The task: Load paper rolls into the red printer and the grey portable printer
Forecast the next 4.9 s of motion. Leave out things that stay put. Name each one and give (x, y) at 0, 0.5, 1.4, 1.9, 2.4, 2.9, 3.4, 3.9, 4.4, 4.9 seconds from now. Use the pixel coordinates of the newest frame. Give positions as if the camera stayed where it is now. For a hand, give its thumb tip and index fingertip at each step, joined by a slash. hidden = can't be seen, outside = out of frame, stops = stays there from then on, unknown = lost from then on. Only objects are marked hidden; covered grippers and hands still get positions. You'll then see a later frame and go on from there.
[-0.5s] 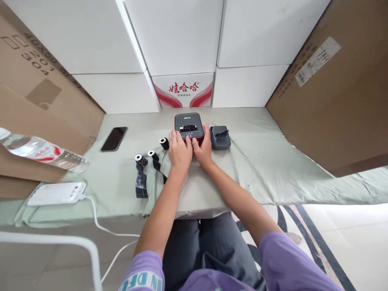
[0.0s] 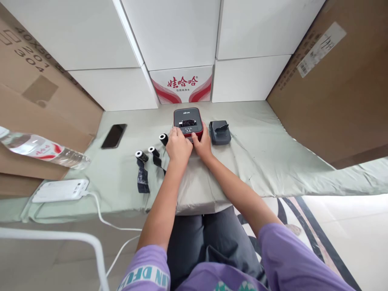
left hand: (184, 139)/(179, 127) (180, 135)/(181, 129) (178, 136)/(182, 131) (169, 133)/(174, 126) (173, 135)/(177, 128) (171, 132)/(176, 129) (173, 132)/(177, 129) (185, 121)/(189, 120) (184, 124)/(190, 125) (180, 113)/(184, 114)

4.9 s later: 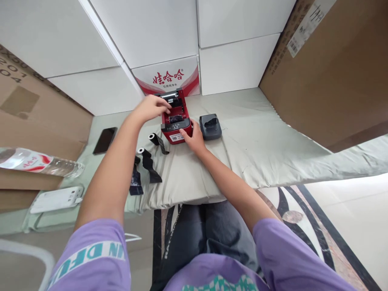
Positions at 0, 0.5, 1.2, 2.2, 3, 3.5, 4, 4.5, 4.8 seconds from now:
black paper roll with short tail: (155, 139) (155, 139) (155, 139) (152, 135) (156, 111) (174, 113) (175, 114) hidden hidden
thin, nearly empty black roll: (175, 119) (174, 118) (146, 110) hidden hidden hidden hidden (144, 135) hidden
left hand: (165, 110)/(171, 110) (164, 114)/(168, 112) (148, 112)/(145, 107) (153, 139)/(157, 136) (169, 111)/(165, 115) (176, 118)/(177, 112) (182, 110)/(179, 117) (175, 113)/(175, 115) (173, 96)/(172, 93)

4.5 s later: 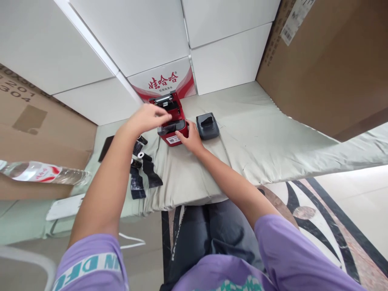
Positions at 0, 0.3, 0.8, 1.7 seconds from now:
left hand: (170, 116)/(170, 118) (168, 100)/(167, 97) (165, 111)/(168, 111) (171, 113)/(169, 123)

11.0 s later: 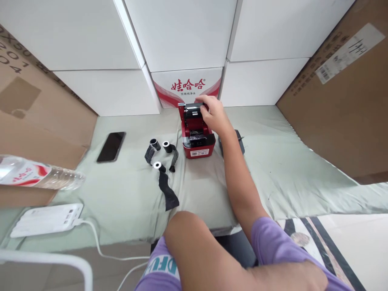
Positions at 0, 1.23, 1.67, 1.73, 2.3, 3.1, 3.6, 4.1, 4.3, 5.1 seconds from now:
grey portable printer: (240, 143) (240, 143) (240, 143) (240, 143) (240, 143) (240, 143) (240, 143) (240, 143) (234, 144) (229, 143)
right hand: (202, 107)/(192, 98) (191, 118)/(193, 128) (206, 114)/(202, 116) (208, 118)/(204, 118) (205, 123)/(205, 122) (204, 123)/(205, 122) (204, 132)/(204, 129) (234, 122)/(233, 122) (243, 126)/(232, 127) (241, 126)/(237, 124)

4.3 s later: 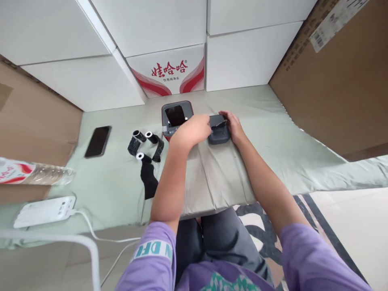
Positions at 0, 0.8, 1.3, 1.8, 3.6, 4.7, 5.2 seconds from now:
black paper roll with long tail: (144, 158) (144, 158) (144, 158) (144, 158) (144, 158) (143, 159) (119, 134)
small white roll with black strip: hidden hidden hidden hidden (99, 145) (107, 173) (107, 173)
left hand: (207, 129)/(210, 127) (213, 147)/(204, 128) (212, 148)/(203, 126) (210, 147)/(203, 127) (212, 145)/(203, 126) (213, 144)/(204, 126) unknown
right hand: (227, 110)/(218, 112) (224, 110)/(223, 108) (223, 119)/(221, 110) (223, 125)/(219, 109) (98, 150)/(92, 144) (148, 162)/(138, 165) (129, 144)/(124, 127)

